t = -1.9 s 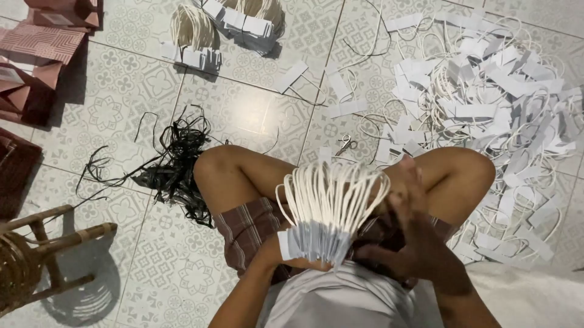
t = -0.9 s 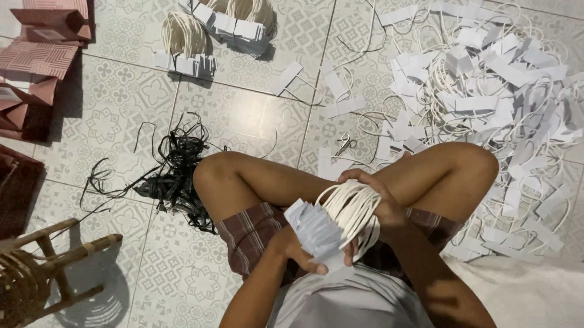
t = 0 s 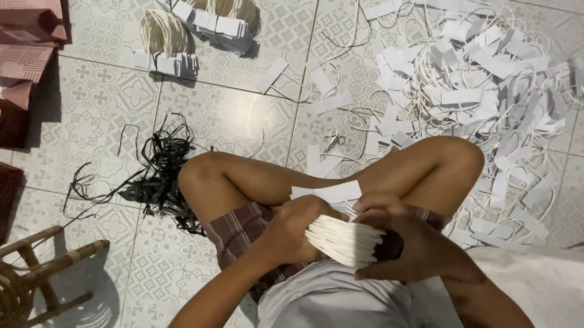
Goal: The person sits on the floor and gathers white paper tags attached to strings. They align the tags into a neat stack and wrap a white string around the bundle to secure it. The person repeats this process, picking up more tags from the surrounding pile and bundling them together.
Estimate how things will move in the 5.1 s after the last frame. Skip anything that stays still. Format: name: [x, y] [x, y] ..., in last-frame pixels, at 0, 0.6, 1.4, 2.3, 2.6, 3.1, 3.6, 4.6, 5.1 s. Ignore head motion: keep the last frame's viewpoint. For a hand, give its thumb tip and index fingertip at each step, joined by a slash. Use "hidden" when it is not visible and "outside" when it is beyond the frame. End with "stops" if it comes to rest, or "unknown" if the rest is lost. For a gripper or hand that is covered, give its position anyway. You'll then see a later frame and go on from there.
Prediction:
bundle of white paper tags with string loops: [338, 223] [339, 250] [336, 183] [338, 222] [342, 206] [341, 203] [337, 198] [338, 187] [354, 164]
left hand: [336, 229]/[341, 221] [333, 311]/[346, 280] [326, 208]/[324, 207] [339, 287]/[319, 255] [344, 267]/[318, 244] [334, 272]/[315, 238] [332, 262]/[312, 232] [334, 216]/[328, 196] [340, 195]/[312, 172]
right hand: [360, 279]/[353, 227] [357, 307]/[356, 280] [329, 225]/[340, 207] [346, 291]/[350, 254] [344, 272]/[354, 243] [342, 271]/[348, 239] [339, 258]/[331, 233] [341, 218]/[354, 218] [389, 155]/[376, 176]

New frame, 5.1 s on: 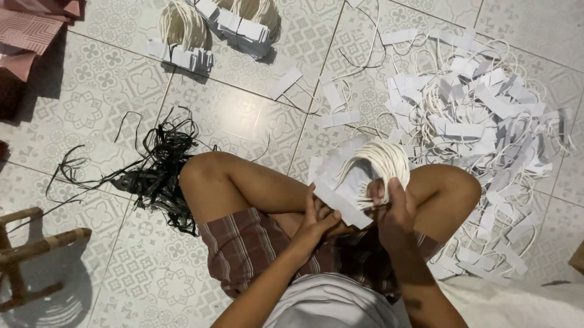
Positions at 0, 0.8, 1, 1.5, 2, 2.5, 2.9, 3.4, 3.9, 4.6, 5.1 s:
bundle of white paper tags with string loops: [360, 180] [340, 195] [331, 186] [330, 178] [342, 188] [345, 188] [342, 192] [340, 185] [341, 188] [338, 185] [330, 186]
left hand: [344, 209]/[316, 182] [330, 215]/[327, 185] [324, 201]/[311, 180] [346, 202]/[320, 181] [348, 217]/[328, 175] [323, 200]/[338, 191] [337, 218]/[338, 169] [326, 220]/[327, 192] [332, 225]/[333, 196] [342, 224]/[339, 196] [346, 220]/[332, 188]
right hand: [396, 176]/[381, 194] [391, 185]/[371, 200] [369, 184]/[360, 176] [313, 208]/[356, 160] [333, 192]/[352, 161] [332, 198]/[353, 162] [331, 199]/[347, 166] [319, 218]/[344, 171] [318, 223]/[336, 184] [317, 217]/[336, 178] [320, 201]/[332, 169]

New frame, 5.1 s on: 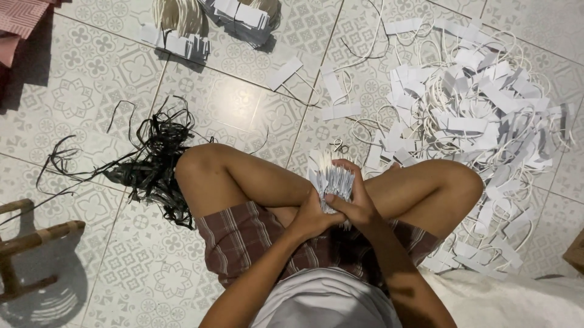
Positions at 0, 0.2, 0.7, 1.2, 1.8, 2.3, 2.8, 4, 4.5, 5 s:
bundle of white paper tags with string loops: [332, 182] [332, 184] [326, 187] [326, 186] [324, 189] [326, 191] [324, 194] [321, 193] [327, 188] [328, 195]
left hand: [348, 217]/[333, 184] [344, 210]/[331, 185] [332, 194]/[328, 179] [347, 198]/[339, 175] [341, 200]/[340, 175] [340, 206]/[342, 177] [342, 207]/[343, 181] [343, 210]/[345, 174] [341, 218]/[335, 189] [340, 224]/[330, 205]
right hand: [322, 198]/[334, 165] [339, 185]/[334, 162] [325, 193]/[333, 156] [316, 239]/[323, 163] [317, 233]/[321, 165] [316, 234]/[324, 171] [313, 228]/[318, 175] [307, 234]/[311, 177] [322, 201]/[321, 170] [327, 205]/[331, 194]

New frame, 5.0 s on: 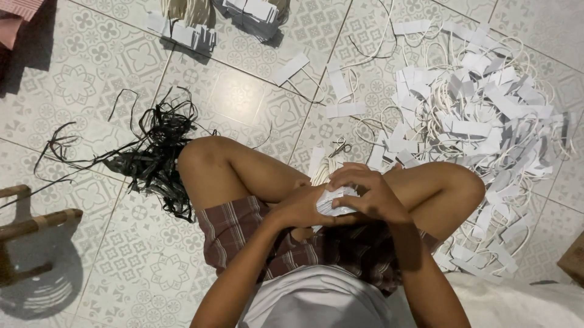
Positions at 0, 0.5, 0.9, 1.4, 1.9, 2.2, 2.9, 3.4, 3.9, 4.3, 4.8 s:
bundle of white paper tags with string loops: [332, 193] [333, 196] [329, 182] [333, 193] [330, 195] [326, 183] [336, 185] [335, 188] [326, 190] [321, 183] [328, 186]
left hand: [343, 223]/[333, 203] [339, 222]/[334, 202] [340, 207]/[332, 186] [339, 176]/[338, 177] [357, 213]/[340, 180] [356, 207]/[346, 187] [346, 214]/[340, 192] [353, 215]/[353, 191] [303, 208]/[323, 197] [283, 184]/[311, 173] [301, 189]/[321, 180]
right hand: [330, 203]/[335, 193] [332, 199]/[330, 198] [335, 209]/[339, 157] [319, 234]/[338, 174] [321, 239]/[333, 176] [324, 246]/[333, 166] [319, 195]/[321, 177] [331, 200]/[335, 168] [361, 179]/[361, 150] [377, 204]/[360, 154] [356, 196]/[366, 155]

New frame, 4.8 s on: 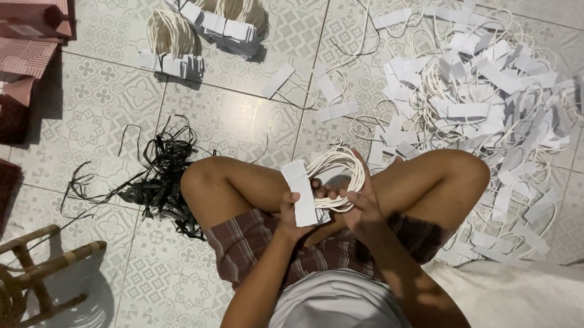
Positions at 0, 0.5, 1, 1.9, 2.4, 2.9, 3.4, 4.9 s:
bundle of white paper tags with string loops: [321, 187] [328, 180] [318, 191] [322, 184] [320, 182] [316, 172] [320, 166] [331, 173]
left hand: [298, 194]/[316, 182] [334, 180]/[308, 145] [321, 169]/[327, 155] [328, 173]/[323, 165] [324, 178]/[318, 168] [322, 162]/[320, 155] [325, 154]/[328, 145] [314, 170]/[323, 164]
right hand: [347, 194]/[354, 151] [322, 211]/[331, 170] [304, 235]/[305, 195] [314, 211]/[335, 183] [313, 202]/[328, 206] [300, 185]/[308, 208] [302, 179]/[316, 195] [371, 153]/[350, 160]

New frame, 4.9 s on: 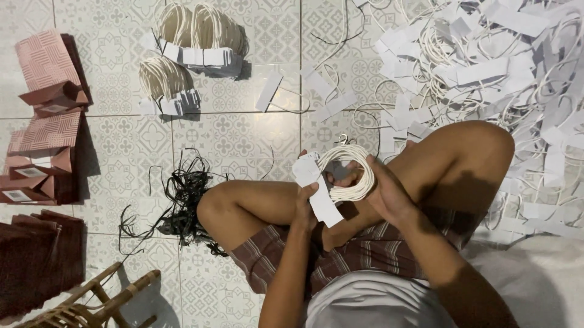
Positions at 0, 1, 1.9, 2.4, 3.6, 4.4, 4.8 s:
bundle of white paper tags with string loops: [332, 182] [332, 182] [323, 191] [309, 182] [313, 170] [335, 161] [342, 163]
single white paper tag with string loop: hidden hidden hidden hidden hidden [473, 72] [468, 91]
left hand: [314, 182]/[324, 172] [330, 185]/[297, 151] [320, 207]/[315, 155] [314, 183]/[292, 153] [341, 189]/[306, 161] [330, 164]/[330, 157] [343, 164]/[342, 164]
right hand: [367, 155]/[348, 165] [323, 241]/[303, 180] [320, 241]/[298, 184] [313, 223]/[306, 179] [313, 196]/[326, 166] [485, 78]/[486, 70] [485, 97]/[486, 106]

